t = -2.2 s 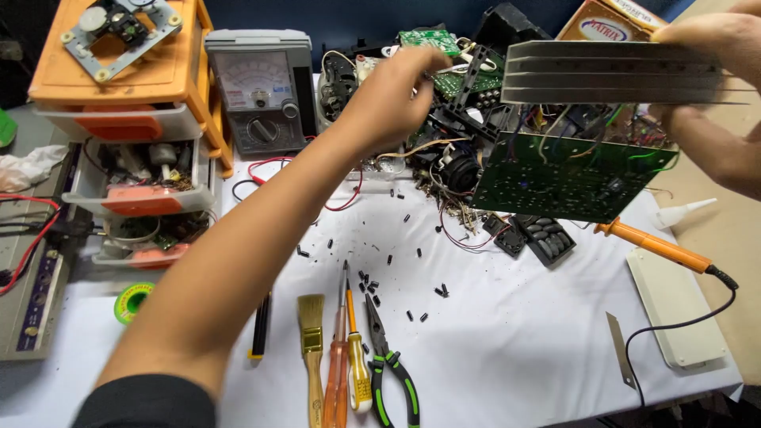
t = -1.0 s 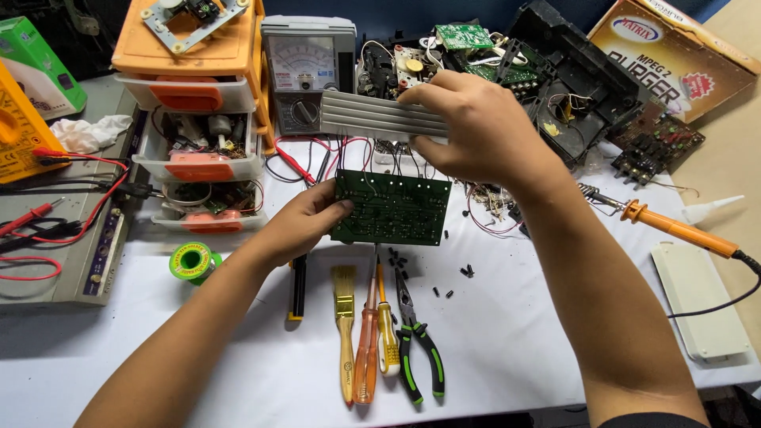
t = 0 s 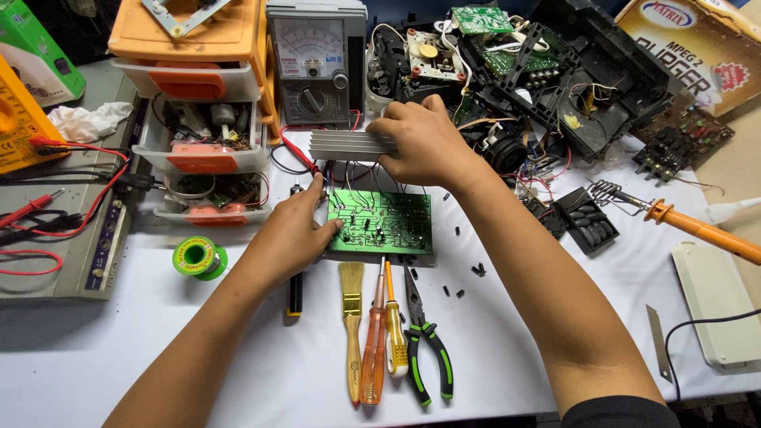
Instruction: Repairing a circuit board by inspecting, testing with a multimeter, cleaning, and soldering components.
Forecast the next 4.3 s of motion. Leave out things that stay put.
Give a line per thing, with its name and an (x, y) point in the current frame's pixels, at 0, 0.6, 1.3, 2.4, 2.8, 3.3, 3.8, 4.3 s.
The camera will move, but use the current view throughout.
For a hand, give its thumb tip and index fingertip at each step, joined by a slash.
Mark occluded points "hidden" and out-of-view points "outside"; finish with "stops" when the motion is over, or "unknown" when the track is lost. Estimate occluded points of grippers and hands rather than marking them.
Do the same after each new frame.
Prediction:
green circuit board: (379, 222) (379, 228) (383, 229) (380, 200) (378, 188) (377, 189) (386, 203) (385, 199)
finned aluminium heatsink: (363, 146) (370, 160) (366, 155) stops
left hand: (332, 221)/(316, 177) (334, 226)/(325, 189) (333, 223)/(341, 197) (338, 213)/(334, 200) (333, 199)/(331, 190) (334, 199)/(328, 189) (342, 215)/(334, 202) (346, 213)/(336, 200)
right hand: (382, 163)/(371, 133) (402, 161)/(396, 137) (450, 212)/(445, 208) (458, 203)/(449, 173) (416, 236)/(409, 235) (395, 240)/(378, 240) (426, 313)/(427, 280) (413, 371)/(421, 306)

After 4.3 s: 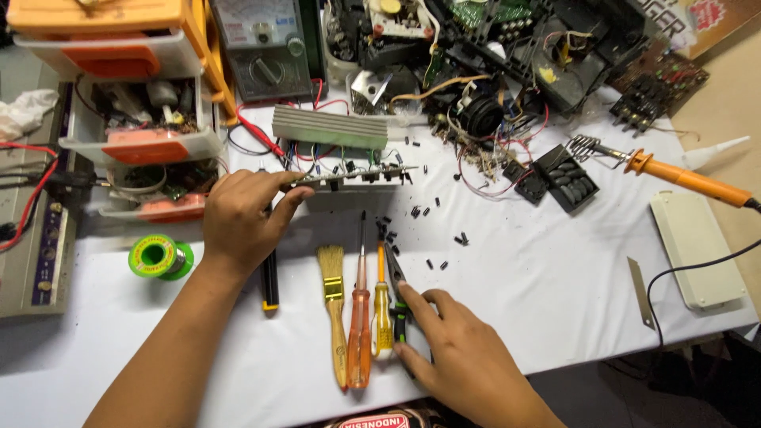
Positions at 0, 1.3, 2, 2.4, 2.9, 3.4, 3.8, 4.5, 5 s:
green circuit board: (353, 175) (354, 182) (349, 171) (350, 167) (346, 163) (343, 163) (346, 165) (352, 167) (352, 170)
green and black pliers: (402, 307) (541, 256) stops
yellow and white screwdriver: (382, 297) (382, 297) (378, 304) (498, 267) (486, 295) stops
bunch of small black capacitors: (410, 228) (410, 228) (410, 228) (410, 228) (410, 228) (410, 228) (410, 228) (422, 238) (420, 241)
left hand: (311, 193)/(300, 180) (311, 194)/(300, 181) (307, 182)/(303, 176) (302, 182)/(299, 173) (299, 173)/(295, 169) (297, 175)/(292, 168) (301, 177)/(294, 170) (308, 178)/(301, 173) (307, 182)/(300, 174)
right hand: (399, 349)/(402, 283) (425, 309)/(397, 293) (378, 309)/(365, 308) (532, 283)/(491, 268) (477, 249)/(464, 233) (427, 164)/(409, 150) (416, 213)/(404, 196) (382, 311)/(382, 288) (396, 237)/(393, 233)

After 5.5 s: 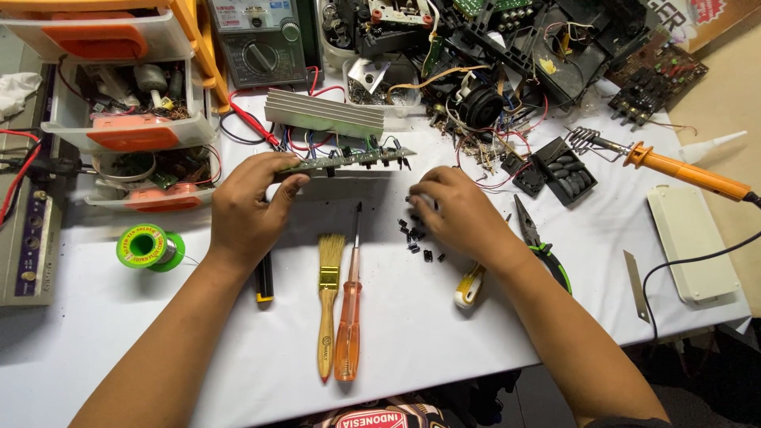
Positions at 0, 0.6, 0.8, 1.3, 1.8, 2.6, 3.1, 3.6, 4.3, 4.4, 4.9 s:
green circuit board: (348, 160) (361, 177) (364, 181) stops
translucent orange screwdriver: (351, 306) (351, 306) (351, 306) (351, 306) (351, 306) (351, 306) (353, 328) stops
bunch of small black capacitors: (416, 235) (419, 241) (418, 248) (420, 250) (406, 252) stops
left hand: (306, 175)/(299, 165) (323, 192)/(318, 176) (323, 203)/(319, 190) (322, 225)/(327, 188) (295, 191)/(313, 177) (298, 251)/(318, 227) (300, 301)/(317, 283) (529, 193)/(538, 166) (237, 181)/(193, 87) (262, 202)/(259, 165) (316, 226)/(330, 215)
right hand: (416, 201)/(411, 193) (407, 246)/(406, 231) (410, 253)/(407, 244) (441, 248)/(443, 220) (414, 249)/(402, 234) (382, 283)/(362, 279) (365, 355)/(358, 355) (417, 57)/(453, 36) (485, 199)/(465, 154) (479, 224)/(459, 194) (388, 285)/(367, 291)

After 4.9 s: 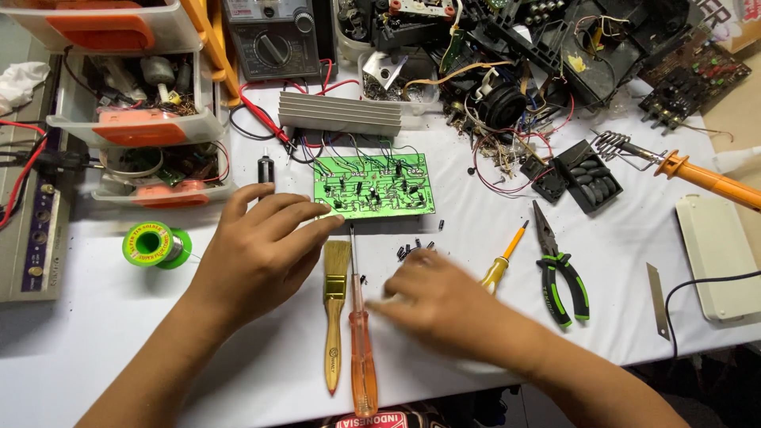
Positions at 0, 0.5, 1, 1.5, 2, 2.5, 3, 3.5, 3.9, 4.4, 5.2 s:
green and black pliers: (555, 259) (555, 259) (555, 259) (555, 259) (559, 262) (536, 148) (445, 159) (438, 156) (437, 157) stops
small black capacitor: (441, 225) (439, 224) (394, 210) hidden hidden hidden (370, 134) (377, 147) (379, 152) (381, 156) (378, 159)
left hand: (321, 232)/(336, 221) (275, 203)/(288, 199) (387, 210)/(408, 168) (356, 150)/(364, 142) (332, 135)/(334, 112) (366, 137)/(368, 121) (363, 141)/(364, 129) (368, 152)/(367, 141) (370, 157)/(372, 145) (371, 162)/(373, 149) (373, 167)/(372, 154)
right hand: (394, 295)/(372, 301) (458, 229)/(457, 232) (398, 217)/(396, 204) (517, 224)/(530, 186) (546, 274)/(564, 249) (546, 159)/(524, 139) (442, 170)/(440, 143) (452, 163)/(441, 147) (450, 164)/(440, 148) (445, 165)/(435, 150) (451, 166)/(439, 159)

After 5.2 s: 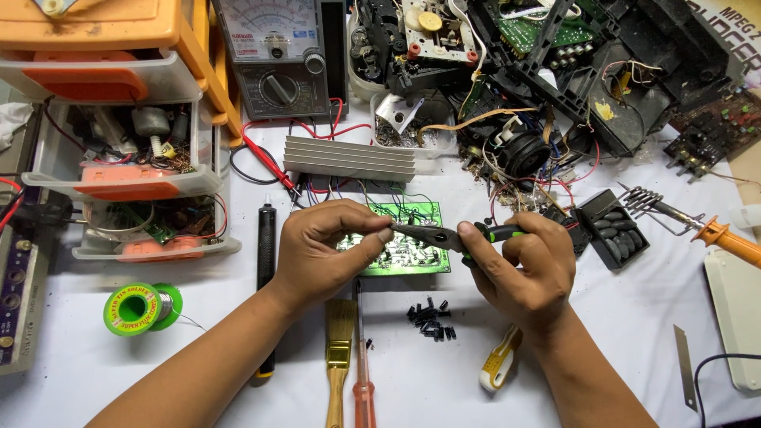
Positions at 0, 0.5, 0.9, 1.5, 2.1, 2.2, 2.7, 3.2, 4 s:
green and black pliers: (458, 239) (468, 229) (460, 234) (458, 238) (461, 233) (461, 233) (460, 236) (460, 234) (598, 339)
small black capacitor: (392, 226) (392, 214) (394, 221) (393, 223) (395, 222) (395, 222) (397, 227) (396, 226) (447, 319)
left hand: (387, 235)/(386, 221) (380, 224)/(383, 209) (385, 230)/(388, 216) (386, 234)/(386, 220) (387, 231)/(387, 218) (385, 232)/(386, 219) (387, 236)/(391, 224) (386, 235)/(390, 224) (428, 316)/(444, 316)
right hand: (473, 234)/(461, 230) (481, 223)/(473, 217) (473, 228)/(465, 222) (479, 232)/(459, 229) (470, 228)/(462, 221) (469, 229)/(461, 223) (467, 234)/(460, 225) (468, 231)/(463, 222) (585, 352)/(614, 325)

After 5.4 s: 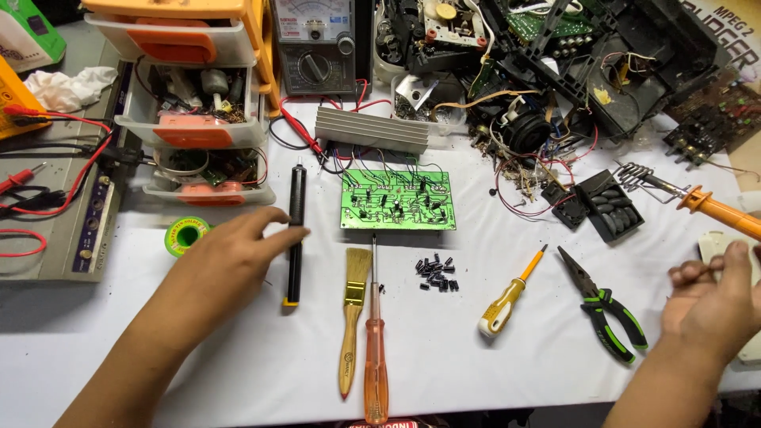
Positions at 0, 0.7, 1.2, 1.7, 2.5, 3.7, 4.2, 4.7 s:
green circuit board: (397, 200) (397, 200) (397, 199) (393, 205) (435, 231) stops
finned aluminium heatsink: (371, 131) (374, 130) (367, 124) (366, 131) (421, 151) (430, 155) stops
red multimeter probe: (301, 132) (301, 132) (301, 132) (301, 132) (301, 132) (315, 75) outside hidden
left hand: (246, 260)/(302, 230) (287, 250)/(306, 241) (336, 233)/(346, 219) (343, 227)/(345, 218) (357, 236)/(365, 243) (305, 186)/(328, 164) (321, 151)/(335, 145) (338, 133)/(347, 115)
right hand: (735, 246)/(742, 252) (396, 143)/(388, 121) (368, 137)/(356, 109) (362, 140)/(348, 105) (416, 164)/(411, 136) (324, 94)/(312, 64) outside outside

